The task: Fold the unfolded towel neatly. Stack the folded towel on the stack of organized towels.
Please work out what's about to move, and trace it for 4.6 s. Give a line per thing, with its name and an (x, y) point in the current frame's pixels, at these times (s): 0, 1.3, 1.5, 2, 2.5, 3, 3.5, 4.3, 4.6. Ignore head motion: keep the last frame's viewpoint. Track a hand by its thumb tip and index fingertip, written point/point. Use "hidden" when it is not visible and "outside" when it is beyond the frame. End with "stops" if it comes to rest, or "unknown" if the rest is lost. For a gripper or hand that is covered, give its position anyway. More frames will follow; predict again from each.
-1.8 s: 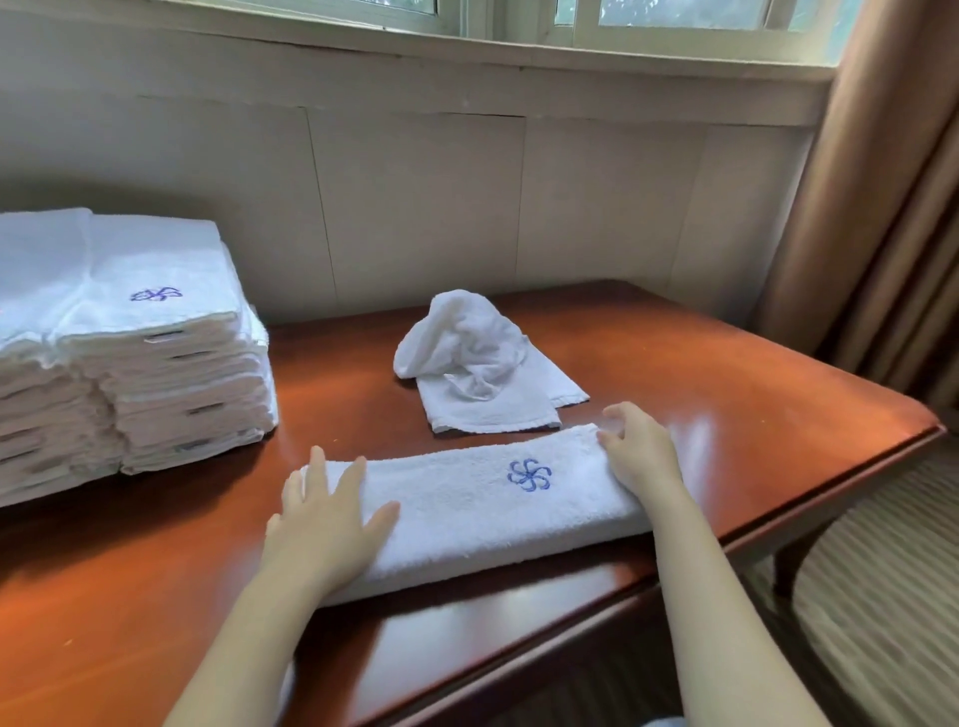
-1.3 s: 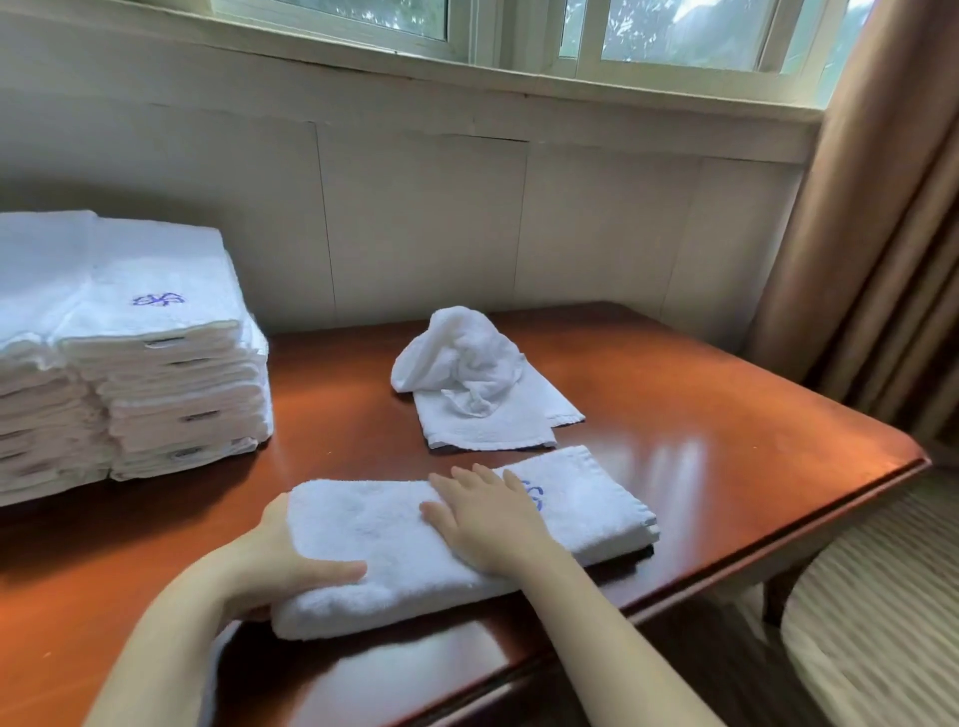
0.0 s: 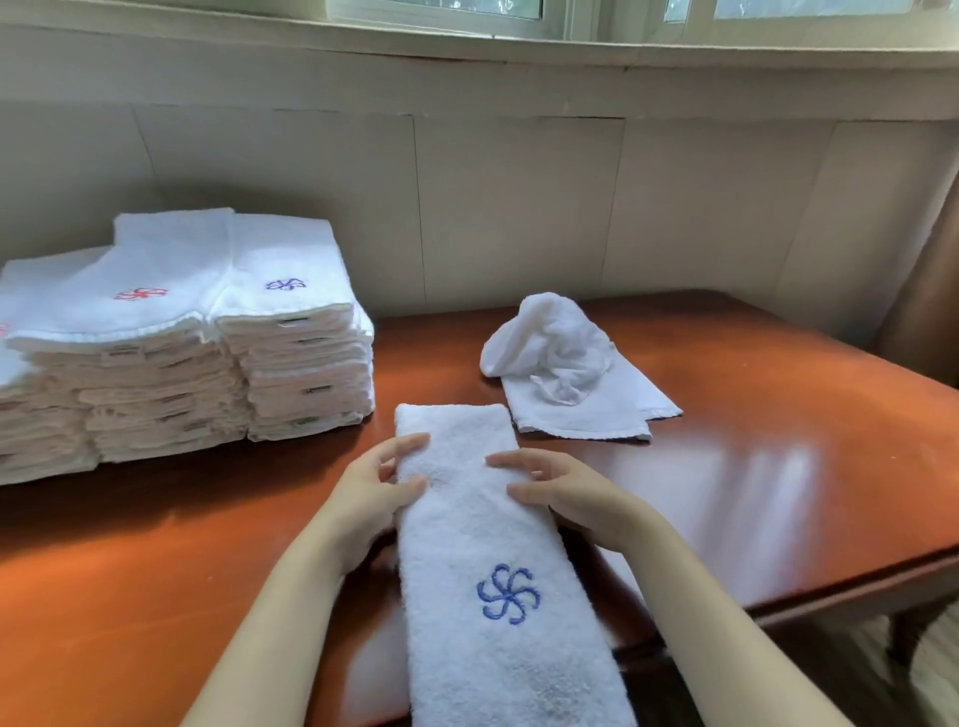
white towel with blue flower emblem: (487, 555) (49, 315) (53, 306) (63, 302) (45, 312) (5, 309) (26, 290) stops
left hand: (425, 488)/(434, 441) outside outside outside outside outside outside (41, 429)/(23, 363) (316, 429)/(334, 396)
right hand: (505, 492)/(483, 467) (70, 252)/(94, 252) (79, 250)/(65, 228) (76, 269)/(103, 271) (29, 281)/(86, 292) outside outside/(34, 272) (239, 440)/(202, 401) (509, 422)/(501, 396)

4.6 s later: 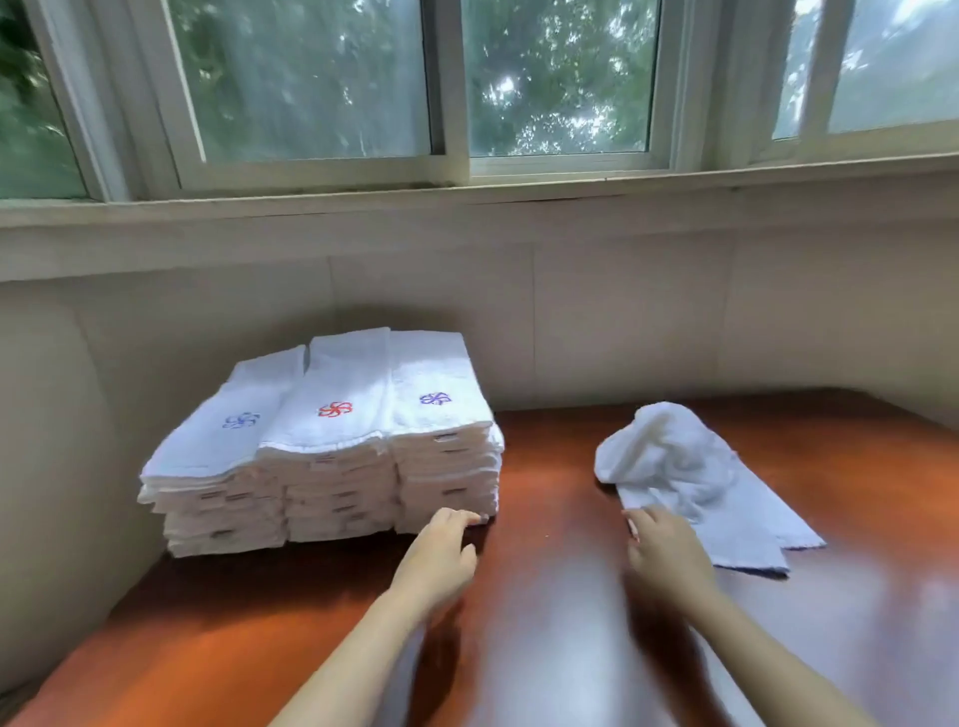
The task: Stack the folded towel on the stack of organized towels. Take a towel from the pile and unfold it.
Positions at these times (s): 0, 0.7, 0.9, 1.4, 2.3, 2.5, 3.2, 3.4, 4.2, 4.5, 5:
white towel with red flower emblem: (692, 483) (694, 529) (691, 548) (702, 548) (630, 552) (626, 556) (560, 620) (555, 622) (557, 670) (552, 657) (507, 492)
left hand: (465, 538)/(478, 507) (679, 562)/(672, 546) (693, 593)/(675, 570) (705, 561)/(701, 583) (602, 623)/(592, 559) (537, 598)/(539, 592) (277, 542)/(251, 509) (337, 603)/(348, 586) (361, 577)/(357, 588) (349, 576)/(368, 532) (302, 430)/(302, 413)
right hand: (637, 544)/(626, 514) (731, 580)/(734, 590) (732, 607)/(729, 612) (687, 657)/(703, 602) (740, 600)/(711, 536) (754, 602)/(721, 561) (746, 607)/(713, 578) (678, 648)/(643, 603) (658, 554)/(648, 545) (679, 554)/(672, 546) (730, 369)/(737, 382)

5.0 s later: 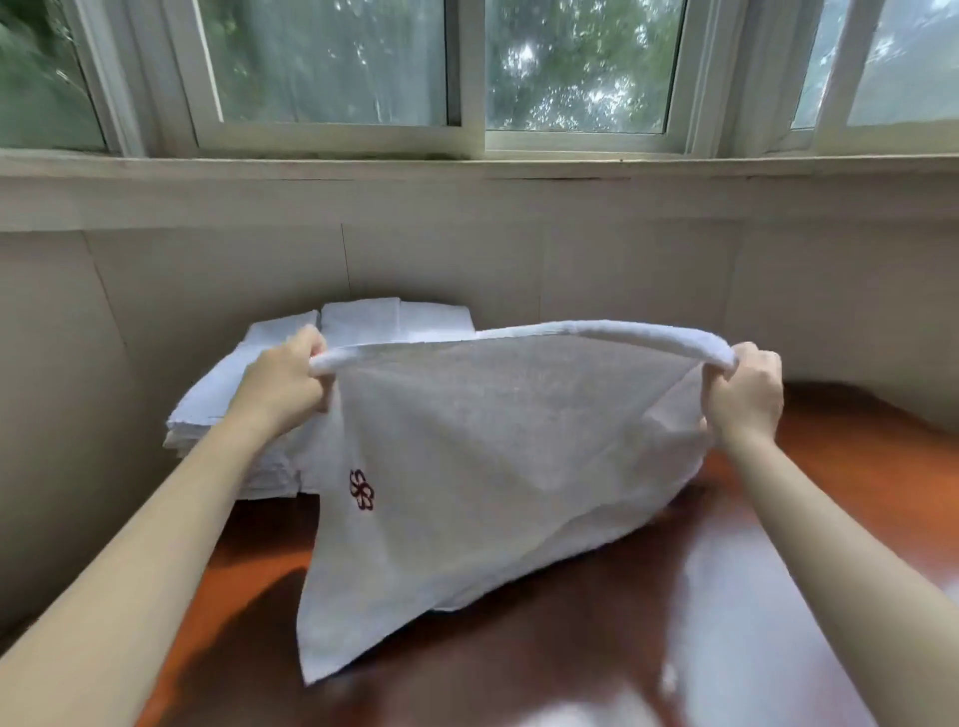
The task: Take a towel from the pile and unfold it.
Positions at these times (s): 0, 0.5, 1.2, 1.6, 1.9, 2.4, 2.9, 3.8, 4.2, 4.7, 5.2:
white towel with red flower emblem: (502, 457) (494, 606) (543, 677) (538, 667) (535, 652) (508, 653) (511, 615) (521, 653) (525, 660) (557, 661) (522, 637)
left hand: (315, 385)/(316, 370) (267, 726)/(276, 709) (361, 618)/(344, 619) (363, 562)/(363, 541) (343, 541)/(354, 511) (370, 554)/(364, 535) (332, 446)/(340, 440) (272, 501)/(306, 492) (222, 636)/(261, 620) (358, 611)/(380, 599) (654, 560)/(646, 543)
right hand: (719, 352)/(724, 365) (744, 634)/(740, 651) (710, 661)/(731, 688) (685, 586)/(682, 587) (630, 554)/(621, 508) (628, 525)/(630, 520) (647, 457)/(633, 428) (640, 578)/(638, 570) (658, 592)/(650, 580) (660, 606)/(644, 607) (739, 543)/(745, 534)

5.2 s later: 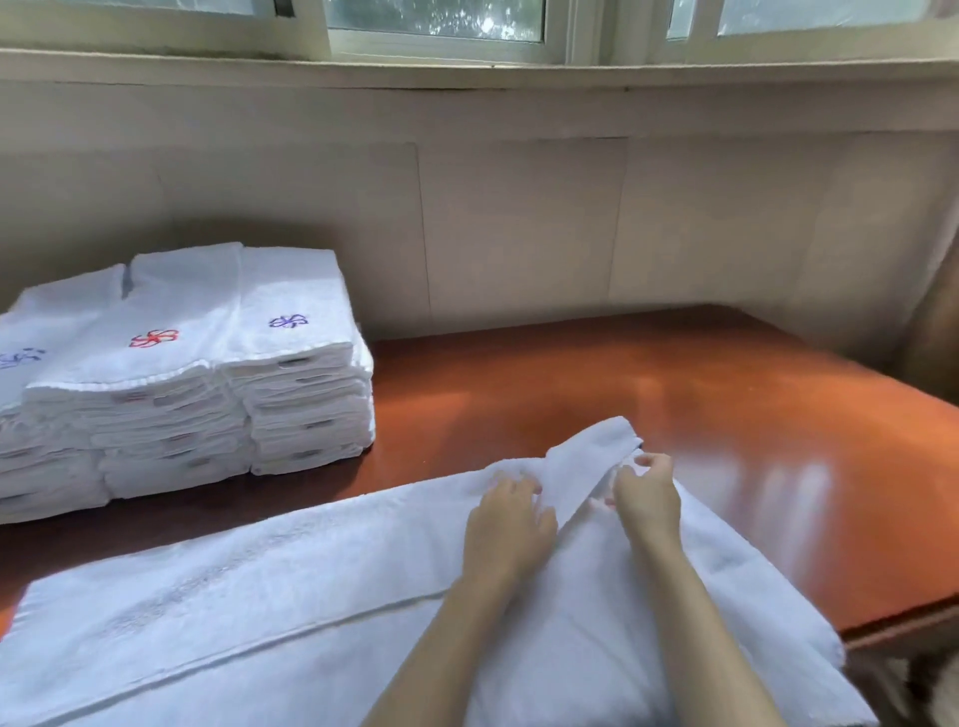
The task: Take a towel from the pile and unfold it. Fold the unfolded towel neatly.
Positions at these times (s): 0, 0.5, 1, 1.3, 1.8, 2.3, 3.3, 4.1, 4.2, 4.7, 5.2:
white towel with red flower emblem: (405, 615) (425, 593) (414, 604) (413, 601) (412, 601) (424, 593) (443, 610) (436, 617) (427, 610) (408, 587) (421, 594)
left hand: (542, 505)/(535, 488) (565, 532)/(574, 504) (567, 530)/(561, 559) (566, 531)/(560, 545) (565, 528)/(564, 539) (576, 564)/(563, 502) (441, 519)/(421, 483) (164, 559)/(143, 529) (164, 548)/(145, 517) (159, 534)/(157, 500) (96, 617)/(97, 567)
right hand: (625, 472)/(631, 461) (635, 444)/(643, 421) (728, 483)/(721, 489) (619, 441)/(668, 438) (650, 411)/(656, 421) (700, 445)/(719, 463) (564, 473)/(573, 452) (403, 515)/(414, 481) (397, 503)/(407, 474) (404, 491)/(405, 480) (395, 551)/(403, 510)

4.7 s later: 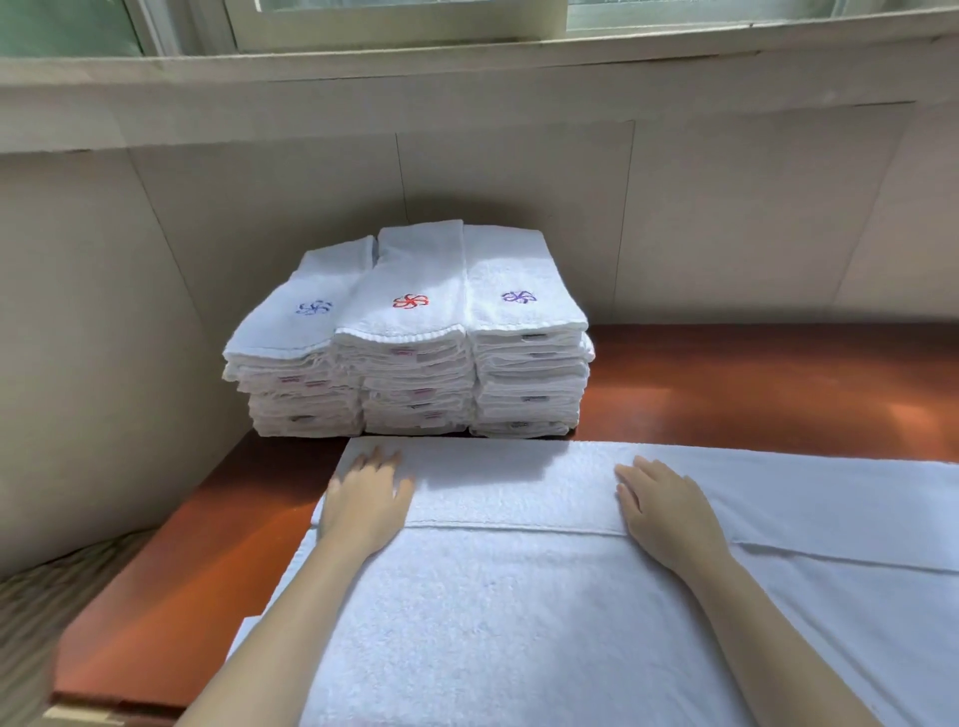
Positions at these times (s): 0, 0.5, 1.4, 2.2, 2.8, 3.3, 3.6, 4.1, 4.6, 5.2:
white towel with red flower emblem: (622, 577) (645, 590) (681, 611) (675, 565) (664, 566) (605, 527) (602, 521) (615, 525) (620, 532) (621, 522)
left hand: (407, 471)/(401, 441) (370, 529)/(365, 488) (346, 686)/(358, 661) (298, 609)/(320, 579) (316, 515)/(328, 519) (330, 465)/(326, 475) (330, 463)/(331, 470) (327, 485)/(344, 472) (332, 502)/(334, 514) (323, 465)/(330, 460)
right hand: (622, 480)/(615, 469) (621, 540)/(620, 499) (633, 663)/(566, 625) (659, 575)/(632, 546) (644, 555)/(660, 585) (628, 475)/(620, 480) (623, 459)/(623, 465) (626, 461)/(639, 477) (633, 501)/(669, 513) (614, 445)/(634, 464)

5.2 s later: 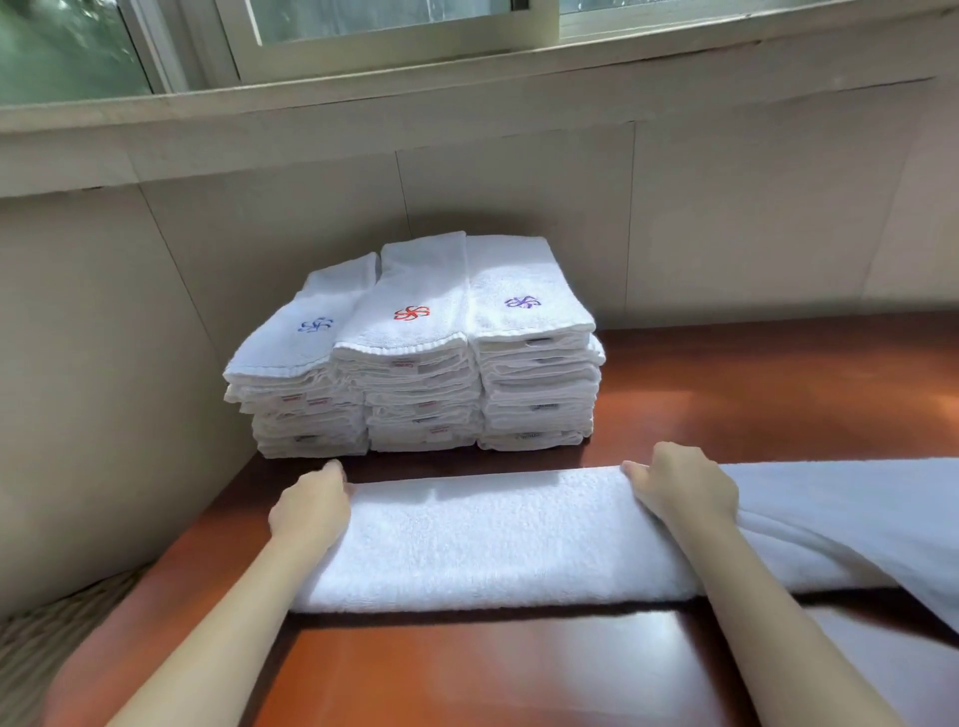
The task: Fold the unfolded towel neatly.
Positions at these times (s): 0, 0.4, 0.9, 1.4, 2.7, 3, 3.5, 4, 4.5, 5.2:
white towel with red flower emblem: (644, 537) (643, 539) (669, 573) (686, 602) (690, 591) (693, 597) (699, 591) (692, 588) (659, 581) (790, 611)
left hand: (327, 485)/(335, 480) (608, 496)/(587, 481) (643, 547)/(641, 509) (736, 539)/(716, 528) (719, 509)/(738, 502) (723, 506)/(741, 510) (631, 505)/(630, 484) (373, 509)/(338, 480) (328, 534)/(246, 542) (539, 550)/(595, 558)
right hand: (632, 453)/(655, 472) (696, 479)/(710, 475) (950, 589)/(936, 597) outside outside (857, 545)/(844, 539) (662, 554)/(645, 514) (559, 527)/(561, 484) (521, 541)/(526, 498) (649, 513)/(643, 508)

